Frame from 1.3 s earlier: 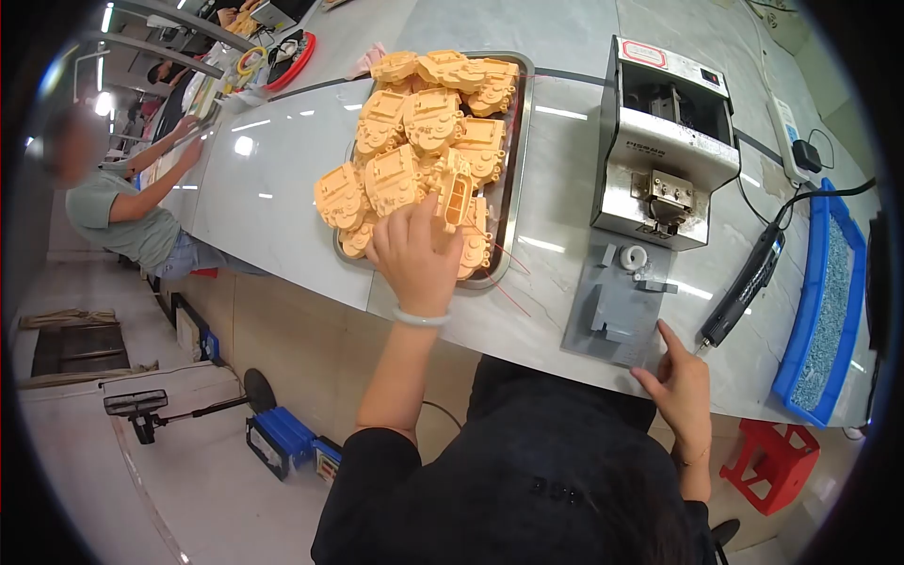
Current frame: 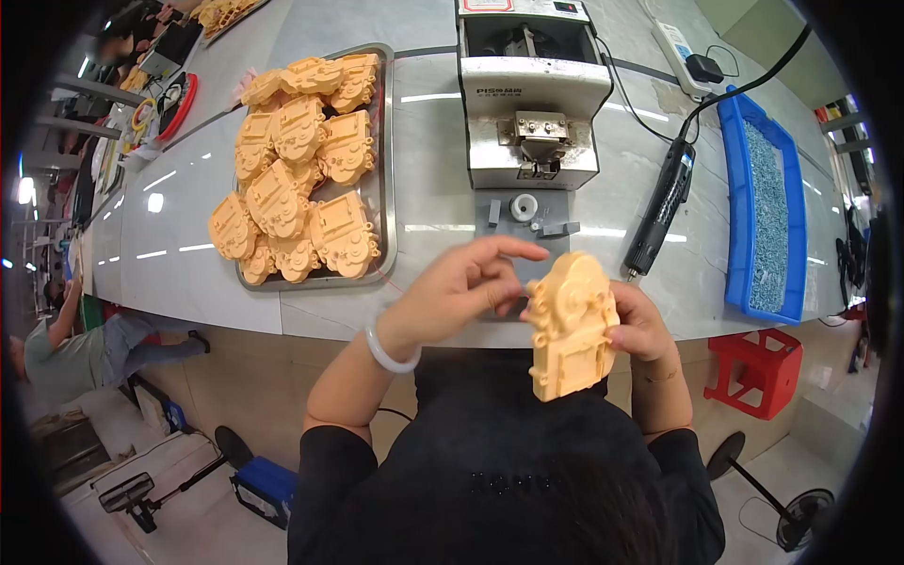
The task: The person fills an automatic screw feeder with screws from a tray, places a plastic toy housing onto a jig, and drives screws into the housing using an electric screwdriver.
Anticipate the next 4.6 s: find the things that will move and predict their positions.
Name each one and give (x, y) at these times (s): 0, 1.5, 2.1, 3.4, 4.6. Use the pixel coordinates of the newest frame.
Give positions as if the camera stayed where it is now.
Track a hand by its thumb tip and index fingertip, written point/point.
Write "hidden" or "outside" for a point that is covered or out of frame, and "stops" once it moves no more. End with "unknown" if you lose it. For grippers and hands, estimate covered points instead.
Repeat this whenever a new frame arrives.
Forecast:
orange plastic toy housing: (572, 325) (527, 242) (525, 253) (540, 246) (540, 244)
black electric screwdriver: (660, 208) (660, 208) (660, 208) (671, 90) (668, 113)
left hand: (511, 292)/(539, 248) (501, 299)/(483, 230) (502, 300)/(489, 239) (515, 295)/(507, 231) (516, 299)/(489, 217)
right hand: (603, 337)/(563, 286) (556, 246)/(559, 216) (552, 258)/(558, 229) (787, 166)/outside (801, 124)/(677, 20)

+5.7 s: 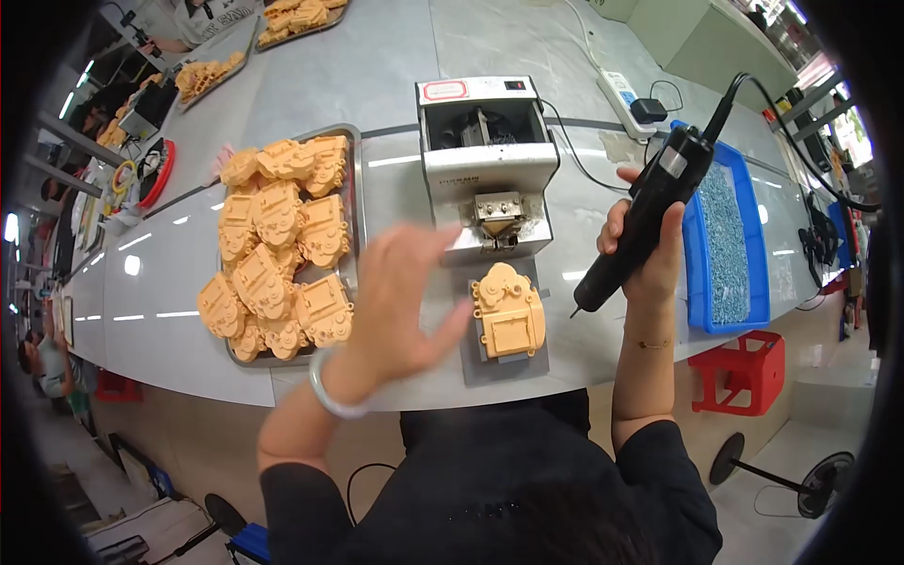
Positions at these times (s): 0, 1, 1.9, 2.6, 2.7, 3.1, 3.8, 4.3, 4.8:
black electric screwdriver: (644, 219) (632, 224) (596, 224) (601, 211) (601, 211) (602, 207) (617, 214) (580, 177) (523, 179)
left hand: (462, 305)/(456, 230) (480, 93)/(494, 63) (467, 182)/(459, 147) (484, 331)/(450, 253) (475, 330)/(442, 268) (482, 332)/(472, 275) (494, 362)/(490, 278) (497, 363)/(479, 270) (495, 357)/(475, 272)
right hand: (688, 204)/(619, 171) (667, 201)/(605, 187) (616, 190)/(576, 193) (649, 199)/(588, 199) (652, 208)/(594, 205) (658, 216)/(598, 210) (673, 216)/(624, 175) (692, 247)/(594, 88) (617, 222)/(497, 99)

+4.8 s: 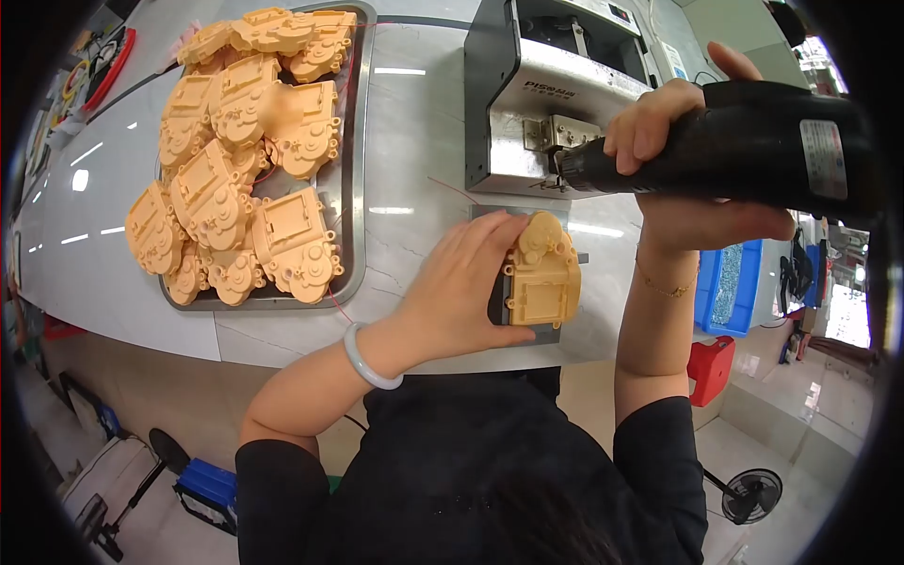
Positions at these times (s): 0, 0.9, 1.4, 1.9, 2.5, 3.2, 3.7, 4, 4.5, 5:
orange plastic toy housing: (542, 271) (540, 274) (530, 311) (511, 292) (543, 284) (542, 279) (539, 280) (536, 276) (538, 271) (545, 298)
black electric screwdriver: (720, 153) (666, 244) (732, 285) (654, 249) (683, 241) (661, 245) (648, 249) (639, 242) (719, 277) (743, 363)
left hand: (521, 329)/(526, 220) (518, 320)/(511, 219) (528, 341)/(532, 232) (542, 323)/(534, 205) (545, 319)/(537, 212) (542, 319)/(529, 215) (541, 319)/(524, 213) (540, 316)/(521, 213) (540, 318)/(522, 214) (609, 459)/(624, 391)
right hand: (804, 266)/(687, 33) (766, 388)/(702, 100) (676, 371)/(682, 221) (618, 325)/(592, 156) (722, 366)/(625, 112) (740, 387)/(671, 111) (743, 382)/(672, 130) (748, 371)/(672, 136) (805, 395)/(817, 140) (812, 363)/(860, 351)

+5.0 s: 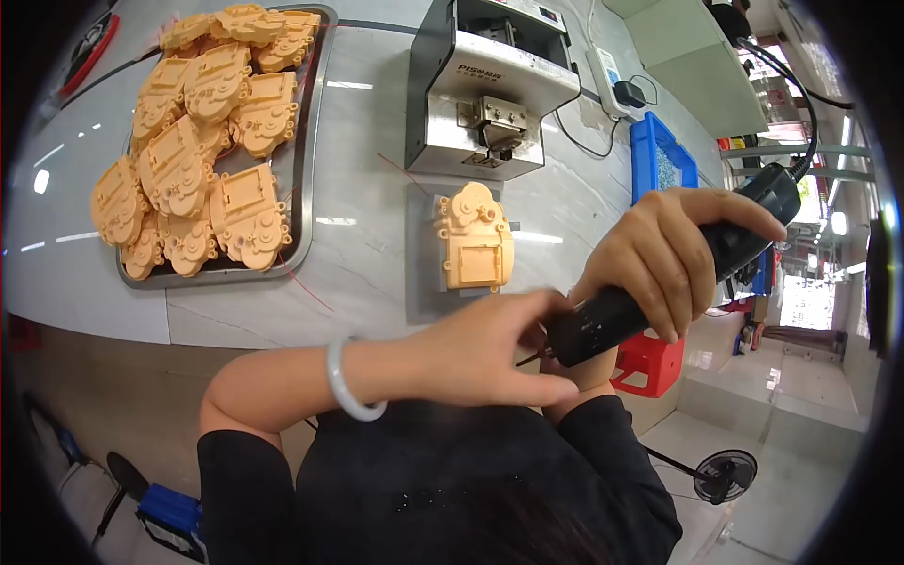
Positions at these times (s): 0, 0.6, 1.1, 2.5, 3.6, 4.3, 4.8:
black electric screwdriver: (675, 268) (677, 312) (662, 297) (679, 263) (529, 182) (507, 190) (513, 192)
left hand: (562, 391)/(566, 328) (574, 379)/(576, 346) (557, 359)/(554, 333) (475, 329)/(479, 211) (470, 276)/(458, 180) (468, 272)/(454, 181) (466, 269)/(453, 181)
right hand: (747, 257)/(794, 228) (745, 339)/(753, 350) (721, 301)/(727, 312) (776, 324)/(729, 168) (693, 280)/(564, 57) (645, 294)/(513, 107) (640, 314)/(492, 132)

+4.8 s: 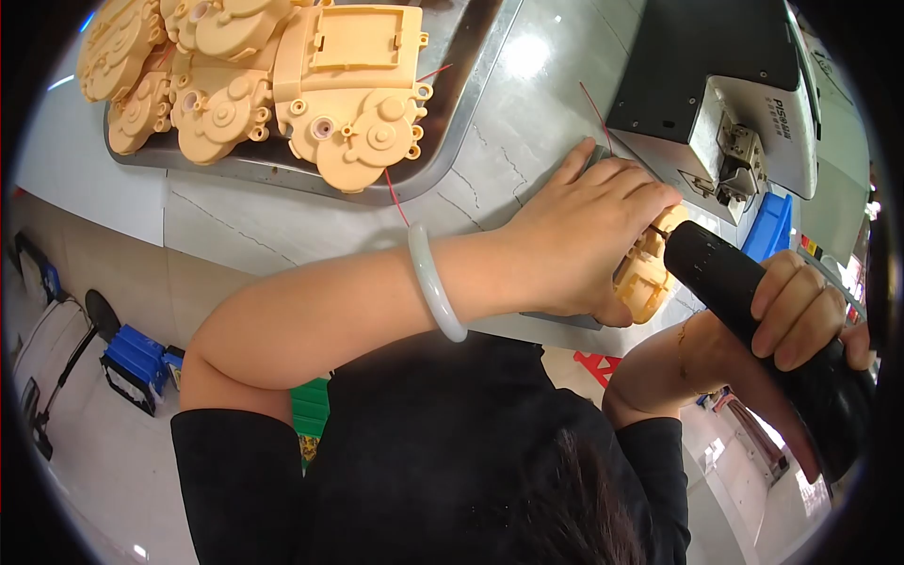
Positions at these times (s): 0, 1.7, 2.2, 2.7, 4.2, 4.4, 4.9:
black electric screwdriver: (770, 325) (705, 252) stops

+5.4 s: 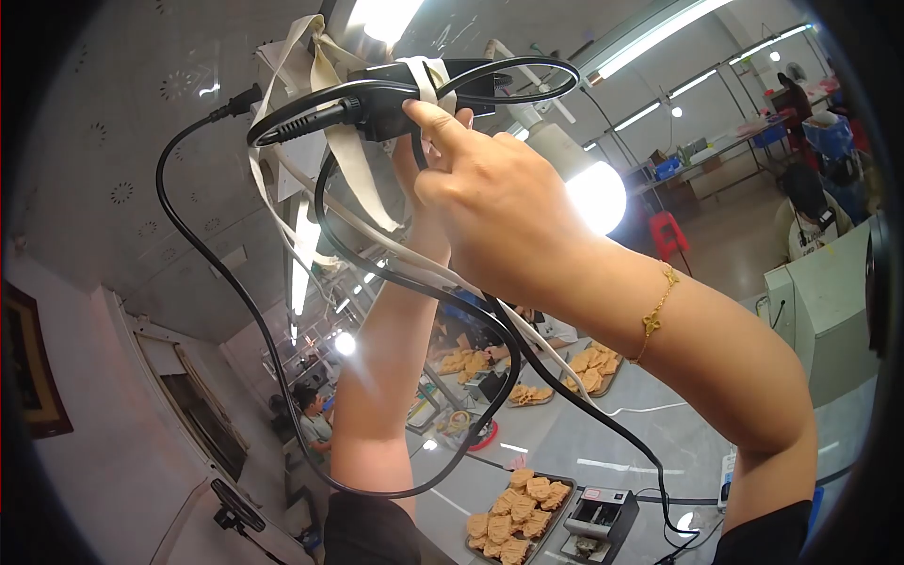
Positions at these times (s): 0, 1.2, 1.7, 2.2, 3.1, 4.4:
black power adapter with cord: (422, 96) (414, 102) (421, 95) (400, 100) hidden hidden
left hand: (402, 132)/(428, 110) (459, 115)/(440, 98) (462, 121)/(448, 109) (469, 114)/(446, 104) (526, 533)/(532, 534) outside
right hand: (454, 205)/(455, 194) (445, 211)/(451, 187) (503, 253)/(496, 236) (523, 267)/(528, 260) outside outside

